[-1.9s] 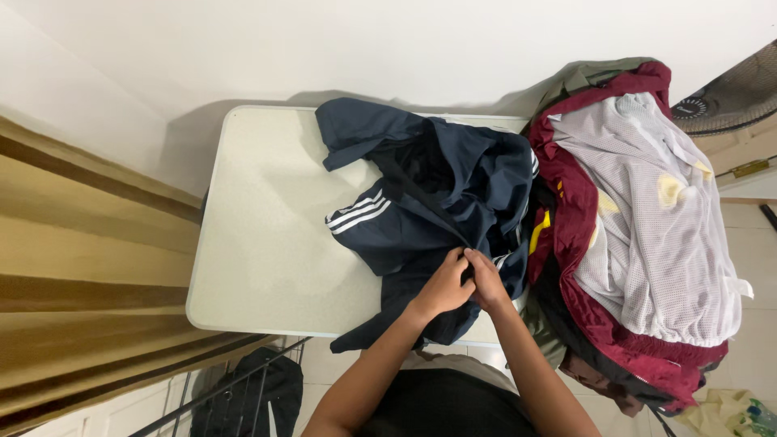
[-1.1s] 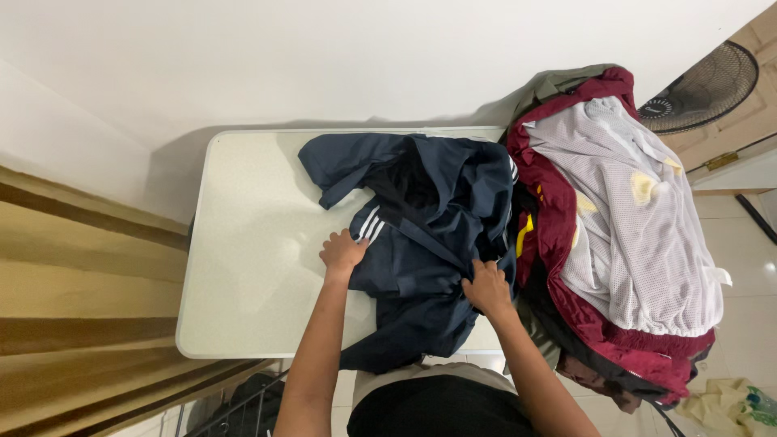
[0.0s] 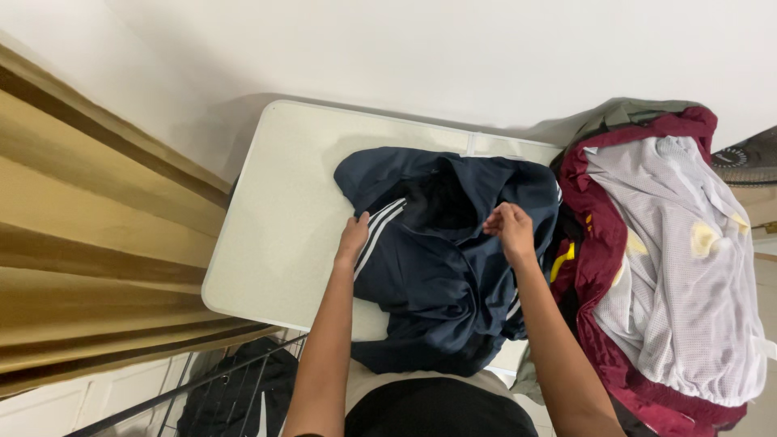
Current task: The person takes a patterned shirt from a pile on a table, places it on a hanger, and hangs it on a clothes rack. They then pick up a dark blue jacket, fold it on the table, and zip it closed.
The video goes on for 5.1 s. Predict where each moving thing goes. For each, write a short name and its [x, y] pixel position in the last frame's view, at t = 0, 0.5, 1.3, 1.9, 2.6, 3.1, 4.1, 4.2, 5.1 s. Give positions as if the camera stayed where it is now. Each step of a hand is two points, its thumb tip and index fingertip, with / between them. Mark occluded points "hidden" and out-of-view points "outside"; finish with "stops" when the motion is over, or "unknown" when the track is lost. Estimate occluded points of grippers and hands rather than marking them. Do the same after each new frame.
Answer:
navy jacket with white stripes: [444, 257] [460, 251] [455, 254] [459, 273] [494, 262] [522, 255] [487, 278] [487, 278] [494, 284]
left hand: [364, 213]/[355, 218] [419, 184]/[409, 156] [378, 229]/[374, 226] [438, 209]/[434, 207] [395, 211]/[397, 196] [322, 179]/[328, 163] [410, 216]/[406, 200] [405, 217]/[400, 202] [478, 270]/[475, 238]
right hand: [502, 205]/[494, 212] [431, 296]/[437, 270] [430, 288]/[435, 263] [443, 213]/[441, 191] [624, 163]/[639, 156] [694, 184]/[699, 179] [497, 213]/[496, 204] [515, 208]/[513, 199] [516, 220]/[518, 214]

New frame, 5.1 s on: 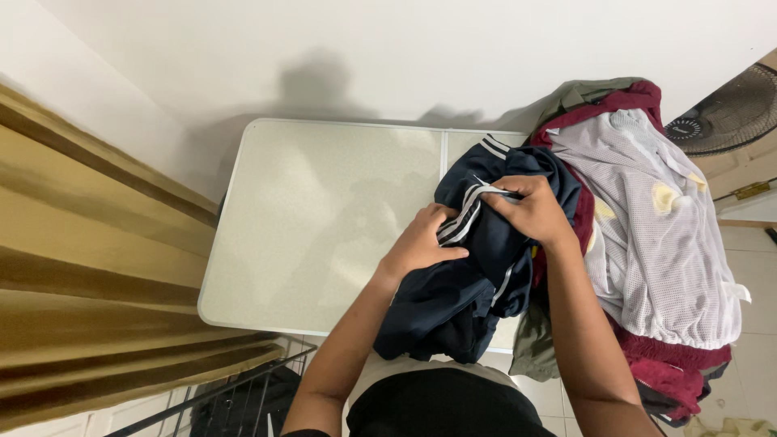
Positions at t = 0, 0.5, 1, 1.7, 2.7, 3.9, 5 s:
navy jacket with white stripes: [476, 261] [471, 253] [468, 259] [470, 249] [459, 261] [453, 250] [425, 226]
left hand: [461, 250]/[455, 220] [413, 200]/[411, 189] [438, 238]/[433, 224] [434, 280]/[409, 259] [430, 218]/[416, 209] [277, 241]/[263, 241] [344, 187]/[337, 199]
right hand: [489, 196]/[491, 191] [519, 191]/[524, 180] [458, 227]/[465, 214] [487, 288]/[506, 271] [442, 215]/[452, 183] [422, 198]/[418, 190] [445, 131]/[441, 121]

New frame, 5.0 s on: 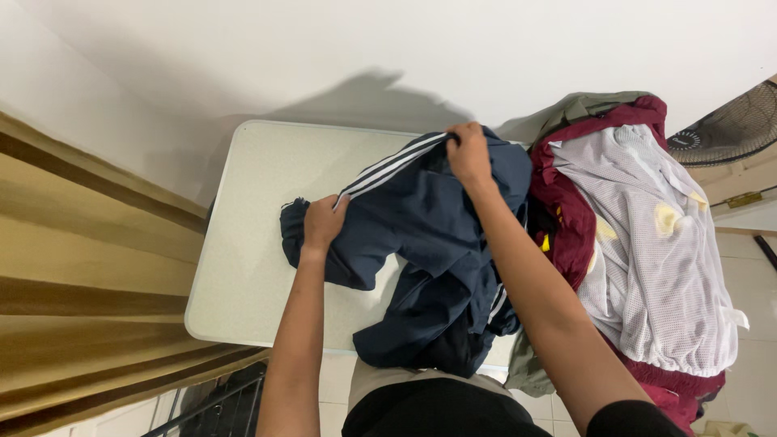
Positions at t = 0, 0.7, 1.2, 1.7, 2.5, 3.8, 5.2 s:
navy jacket with white stripes: [431, 237] [427, 235] [413, 221] [411, 205] [412, 207] [418, 205] [408, 205]
left hand: [348, 196]/[340, 208] [392, 295]/[378, 280] [408, 285]/[405, 272] [406, 260]/[388, 240] [405, 260]/[413, 258] [373, 253]/[385, 252] [421, 236]/[423, 238]
right hand: [452, 140]/[448, 130] [492, 312]/[504, 305] [454, 277]/[461, 259] [465, 261]/[472, 241] [467, 282]/[475, 253] [509, 240]/[505, 243] [448, 251]/[452, 245]

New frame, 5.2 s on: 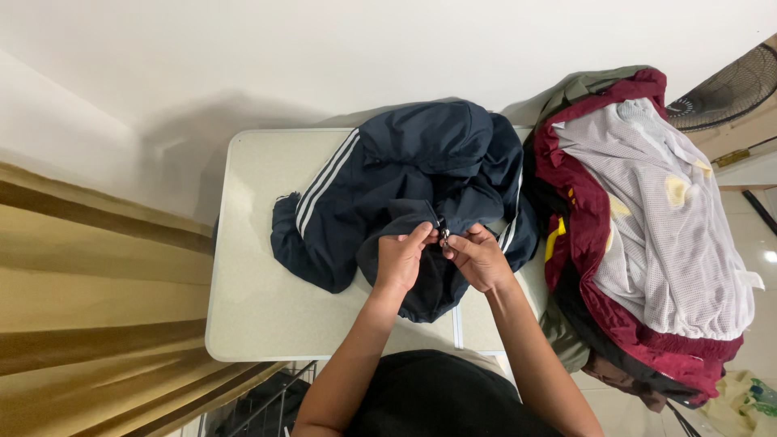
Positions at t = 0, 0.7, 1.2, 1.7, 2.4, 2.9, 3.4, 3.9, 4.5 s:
right hand: [453, 238]/[457, 231] [446, 239]/[446, 232] [450, 235]/[452, 228] [446, 229]/[453, 230] [434, 244]/[437, 227] [438, 235]/[439, 230] [429, 254]/[437, 234] [434, 248]/[438, 229] [438, 243]/[439, 228]

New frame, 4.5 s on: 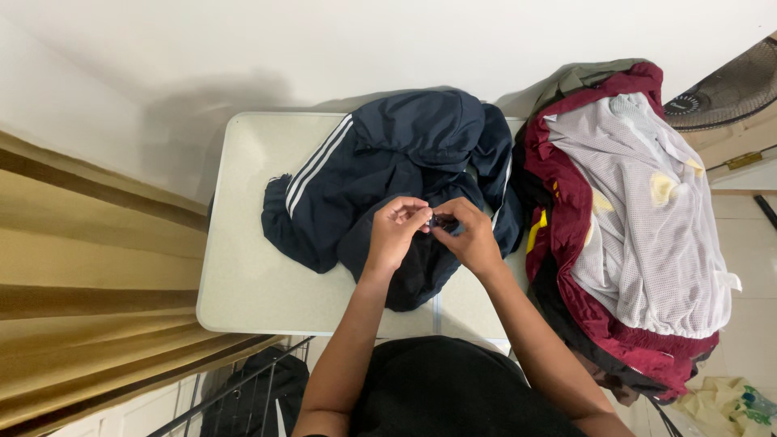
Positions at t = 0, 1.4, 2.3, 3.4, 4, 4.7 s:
left hand: [428, 210]/[427, 205] [437, 215]/[440, 201] [437, 216]/[439, 208] [448, 215]/[450, 207] stops
right hand: [434, 229]/[437, 213] [455, 214]/[452, 210] [451, 214]/[450, 209] [460, 217]/[459, 211] [466, 214]/[468, 209] [467, 220]/[467, 208]

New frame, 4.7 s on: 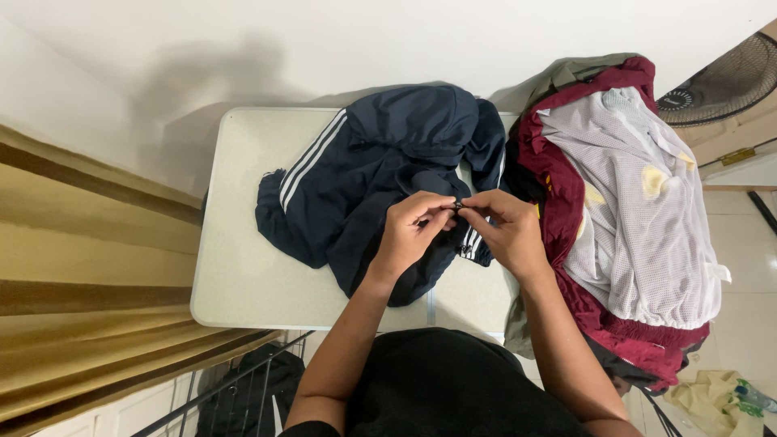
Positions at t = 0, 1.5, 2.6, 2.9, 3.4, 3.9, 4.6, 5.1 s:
left hand: [448, 213]/[451, 201] [443, 212]/[446, 211] [456, 219]/[441, 197] [459, 222]/[455, 208] [456, 213]/[456, 205] [449, 223]/[433, 208] [433, 213]/[429, 215] [450, 227]/[453, 217]
right hand: [463, 214]/[464, 203] [461, 217]/[454, 212] [458, 216]/[451, 210] [462, 213]/[459, 208] [469, 219]/[464, 211] [461, 214]/[460, 214] [457, 220]/[456, 217] [457, 223]/[455, 222]

